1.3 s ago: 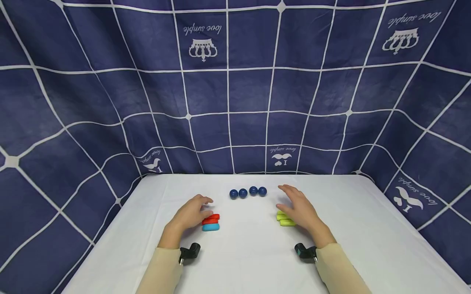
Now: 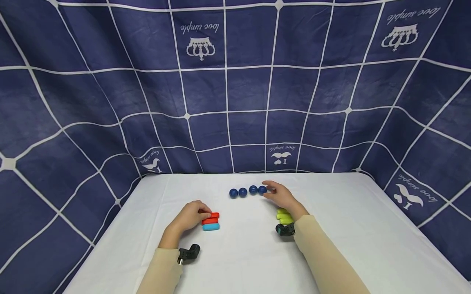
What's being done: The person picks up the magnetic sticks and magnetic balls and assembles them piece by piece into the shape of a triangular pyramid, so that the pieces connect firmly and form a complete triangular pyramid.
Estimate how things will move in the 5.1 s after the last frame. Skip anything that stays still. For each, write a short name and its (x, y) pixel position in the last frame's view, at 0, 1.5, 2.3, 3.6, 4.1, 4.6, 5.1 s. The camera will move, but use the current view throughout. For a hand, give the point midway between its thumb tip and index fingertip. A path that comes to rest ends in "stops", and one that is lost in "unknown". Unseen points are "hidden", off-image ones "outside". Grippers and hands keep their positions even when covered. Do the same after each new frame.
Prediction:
red magnetic stick: (213, 216) (216, 208) (236, 207) stops
blue magnetic ball: (262, 190) (263, 200) (258, 205) (253, 206) stops
left hand: (207, 218) (211, 212) (232, 209) (236, 213) stops
right hand: (261, 190) (261, 201) (255, 207) (251, 208) (267, 206) (281, 213) (278, 209)

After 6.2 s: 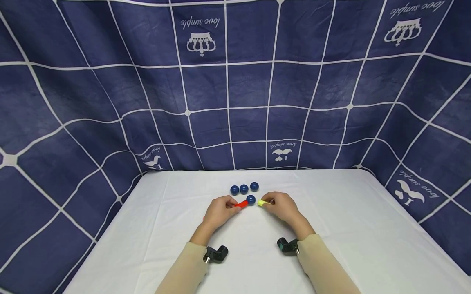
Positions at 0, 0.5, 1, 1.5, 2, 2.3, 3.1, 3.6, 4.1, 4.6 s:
red magnetic stick: (241, 205) (241, 205) (242, 205) (242, 206) (242, 210) (242, 215) (242, 220) (244, 219) (245, 218) (247, 216)
blue magnetic ball: (251, 199) (251, 200) (250, 200) (249, 200) (247, 200) (245, 203) (241, 207) stops
yellow magnetic stick: (263, 203) (260, 204) (258, 204) (259, 205) (258, 204) (256, 205) (251, 205) stops
right hand: (261, 206) (257, 207) (255, 207) (254, 207) (254, 206) (251, 207) (250, 206) (251, 205) (252, 201) (256, 187)

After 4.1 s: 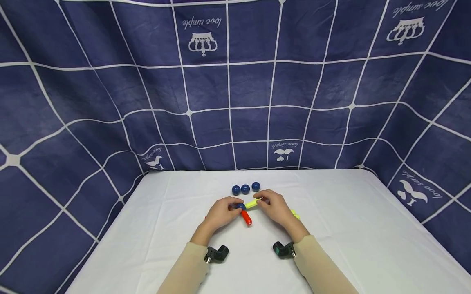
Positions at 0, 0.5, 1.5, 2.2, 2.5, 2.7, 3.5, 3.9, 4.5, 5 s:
blue magnetic ball: (256, 186) (256, 186) (257, 189) (262, 189) (263, 190) (264, 191) (262, 196) stops
right hand: (253, 201) (257, 188) (256, 189) (259, 189) (261, 189) (262, 191) (261, 197) stops

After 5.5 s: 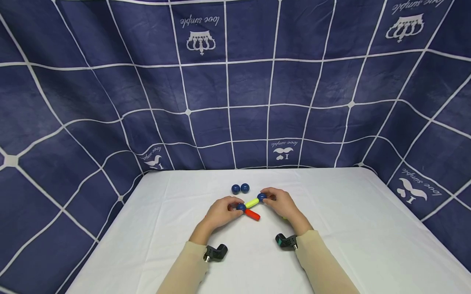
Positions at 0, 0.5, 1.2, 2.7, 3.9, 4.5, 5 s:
blue magnetic ball: (245, 188) (245, 188) (245, 188) (245, 188) (253, 183) (266, 195) (268, 209)
right hand: (260, 199) (261, 199) (257, 192) (244, 188) (251, 183) (263, 196) (265, 211)

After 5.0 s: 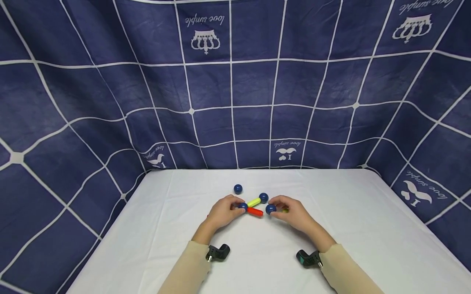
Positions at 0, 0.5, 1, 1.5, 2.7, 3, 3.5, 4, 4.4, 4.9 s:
yellow magnetic stick: hidden hidden hidden hidden (288, 212) (288, 211) (289, 209) (286, 203) (277, 200) (267, 201)
right hand: (267, 212) (265, 217) (265, 217) (265, 216) (286, 209) (286, 211) (287, 211) (283, 202) (273, 198) (265, 197)

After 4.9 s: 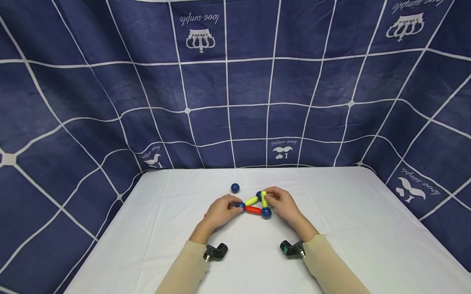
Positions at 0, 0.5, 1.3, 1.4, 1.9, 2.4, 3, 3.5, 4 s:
right hand: (262, 196) (262, 199) (261, 204) (261, 204) (262, 203) (267, 199) (284, 210) (286, 218) (284, 214)

